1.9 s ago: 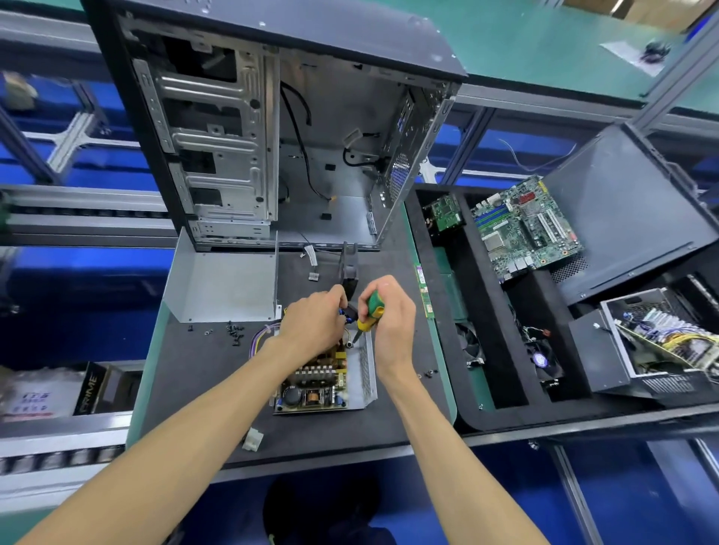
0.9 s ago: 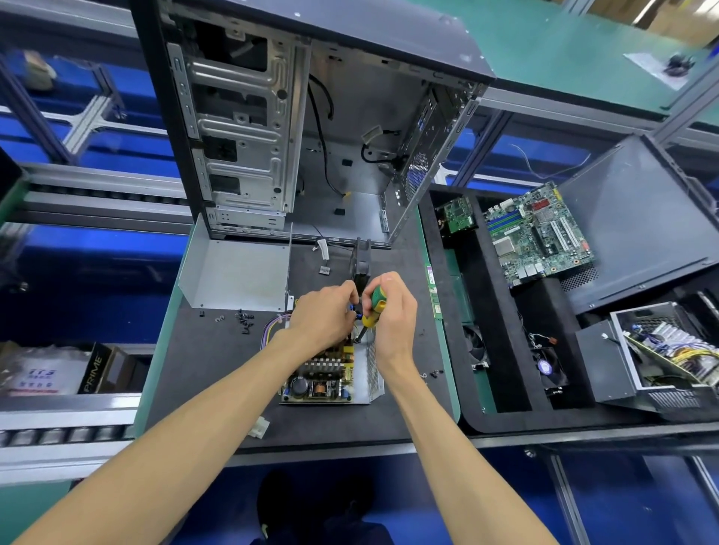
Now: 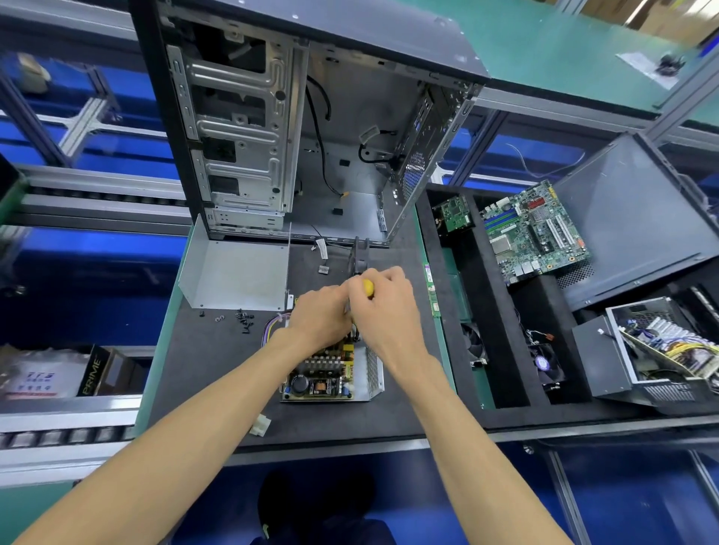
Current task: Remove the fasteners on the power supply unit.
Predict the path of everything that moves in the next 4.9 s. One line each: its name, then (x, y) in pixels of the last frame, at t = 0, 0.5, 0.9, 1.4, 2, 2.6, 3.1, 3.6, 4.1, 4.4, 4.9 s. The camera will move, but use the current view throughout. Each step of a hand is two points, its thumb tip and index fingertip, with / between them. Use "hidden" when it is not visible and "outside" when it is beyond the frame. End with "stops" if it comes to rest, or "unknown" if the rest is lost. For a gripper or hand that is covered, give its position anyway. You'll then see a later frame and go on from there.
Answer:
green and yellow screwdriver: (364, 303) (364, 317) (364, 321) (364, 320) (365, 321) (366, 319) (367, 320) (369, 317) (369, 317) (370, 310) (366, 313)
left hand: (348, 305)/(353, 290) (348, 308)/(352, 299) (350, 309)/(356, 298) (350, 311)/(356, 304) stops
right hand: (357, 281)/(356, 304) (356, 286)/(377, 300) (364, 291)/(367, 277) (360, 290)/(364, 284) (361, 291)/(359, 276) (365, 290)/(362, 274) (362, 290)/(364, 286) (364, 290)/(364, 282) (366, 291)/(360, 280) (362, 296)/(352, 267) (359, 301)/(351, 271)

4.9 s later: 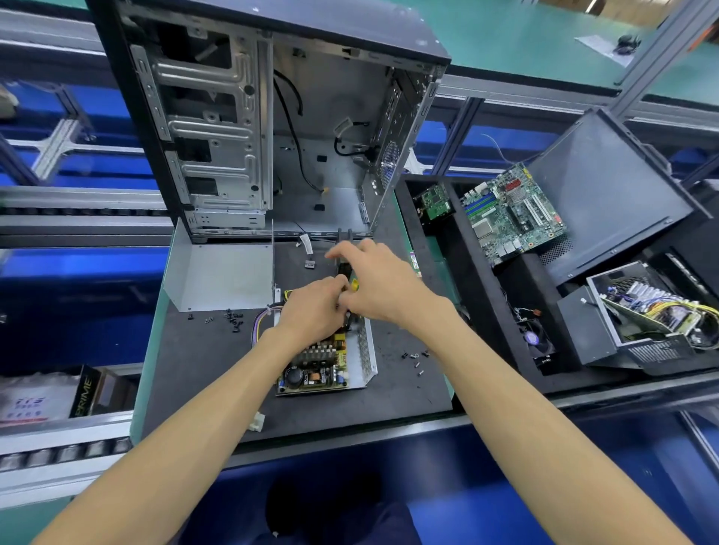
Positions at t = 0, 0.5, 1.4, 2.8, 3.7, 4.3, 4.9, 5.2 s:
left hand: (338, 302)/(344, 294) (343, 301)/(343, 297) (342, 302)/(344, 297) (339, 304)/(342, 299) (341, 308)/(346, 293) (340, 317)/(344, 304) (338, 311)/(341, 295) (338, 309)/(339, 296)
right hand: (345, 287)/(335, 259) (350, 280)/(344, 262) (352, 270)/(352, 265) (344, 278)/(343, 264) (349, 286)/(349, 256) (345, 285)/(351, 273) (352, 286)/(360, 275) (348, 288)/(355, 277)

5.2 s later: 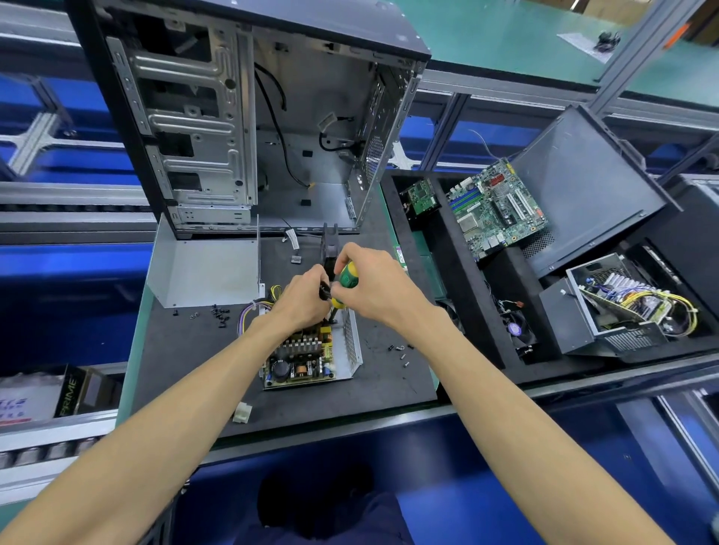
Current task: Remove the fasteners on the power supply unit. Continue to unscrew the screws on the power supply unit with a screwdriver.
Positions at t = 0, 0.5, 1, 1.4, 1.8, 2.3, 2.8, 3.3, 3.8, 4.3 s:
green and yellow screwdriver: (343, 290) (350, 289) (357, 285) (361, 280) (377, 259) (394, 238) (464, 286) (443, 333) (440, 318) (362, 323)
small silver screw: hidden hidden hidden (328, 318) (326, 302) (337, 263) hidden hidden hidden hidden
left hand: (324, 303)/(325, 290) (330, 299)/(328, 288) (327, 299)/(331, 291) (330, 300)/(332, 291) (327, 292)/(337, 281) (342, 253)/(340, 285) (408, 298)/(405, 317) (403, 331)/(406, 329) (400, 296)/(410, 302) (336, 260)/(352, 265)
right hand: (333, 282)/(340, 271) (341, 278)/(350, 267) (353, 271)/(362, 257) (361, 264)/(369, 246) (389, 235)/(400, 220) (415, 219)/(430, 215) (465, 244)/(462, 250) (437, 291)/(435, 299) (444, 279)/(438, 286) (350, 299)/(367, 289)

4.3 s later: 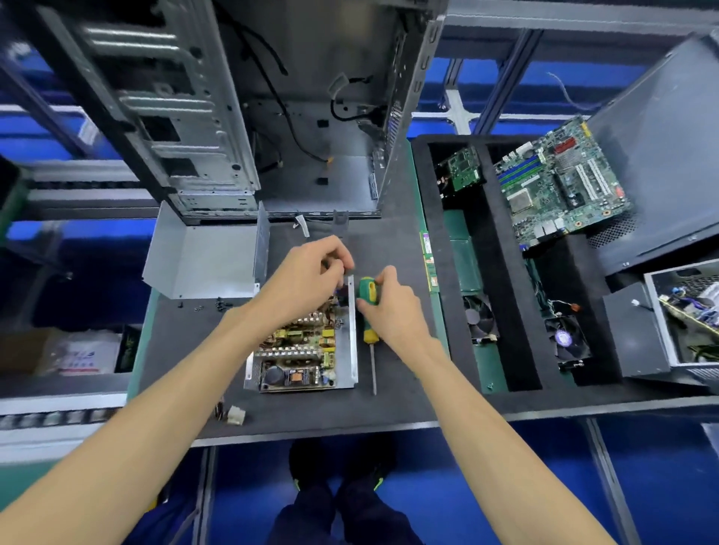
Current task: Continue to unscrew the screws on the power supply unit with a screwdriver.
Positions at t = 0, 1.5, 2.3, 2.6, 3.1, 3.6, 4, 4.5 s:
green and yellow screwdriver: (370, 326) (372, 325) (348, 245) (341, 254) stops
left hand: (335, 261)/(351, 269) (310, 307)/(344, 298) (315, 335)/(334, 328) (311, 341)/(335, 330) (313, 344)/(337, 330) stops
right hand: (359, 298)/(379, 287) (358, 311)/(379, 305) (344, 243)/(362, 230) (335, 257)/(351, 243) stops

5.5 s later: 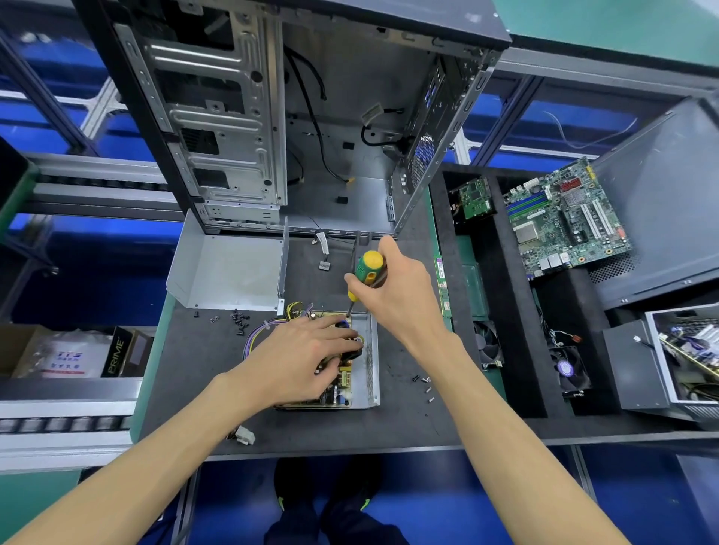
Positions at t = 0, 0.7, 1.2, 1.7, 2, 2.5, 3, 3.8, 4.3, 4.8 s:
right hand: (349, 275)/(382, 269) (355, 261)/(370, 261) (354, 266)/(357, 245) (349, 272)/(345, 246) (342, 266)/(347, 252) (355, 262)/(355, 255) (357, 260)/(352, 251) (347, 266)/(347, 251) (346, 278)/(338, 258) (349, 274)/(345, 255)

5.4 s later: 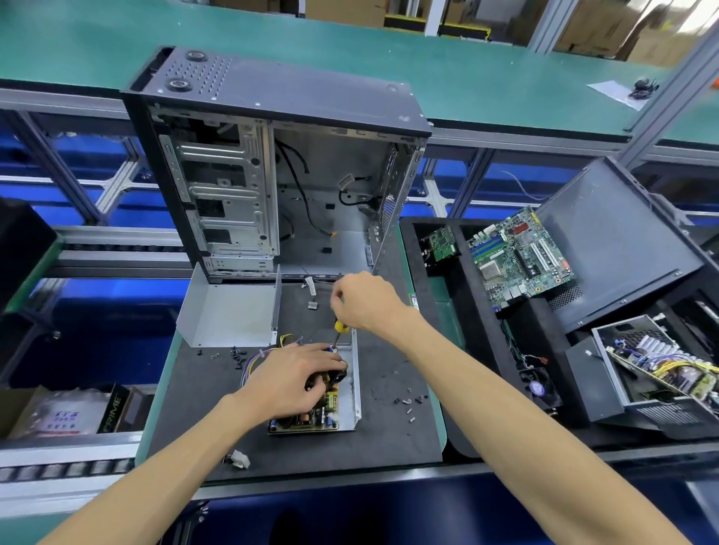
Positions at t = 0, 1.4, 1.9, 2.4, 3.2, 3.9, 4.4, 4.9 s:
green and yellow screwdriver: (340, 323) (343, 317) (345, 313) (357, 291) (424, 280) (460, 349) (440, 339) (351, 329)
left hand: (318, 378)/(344, 366) (320, 341)/(327, 345) (323, 343)/(330, 342) (303, 307)/(319, 303) (360, 311)/(347, 320) (404, 381)/(406, 369) (410, 389)/(406, 373) (292, 349)/(268, 337)
right hand: (335, 301)/(335, 303) (336, 321)/(332, 292) (336, 315)/(333, 286) (349, 295)/(354, 262) (451, 256)/(449, 259) (473, 316)/(471, 324) (459, 318)/(452, 328) (368, 307)/(369, 312)

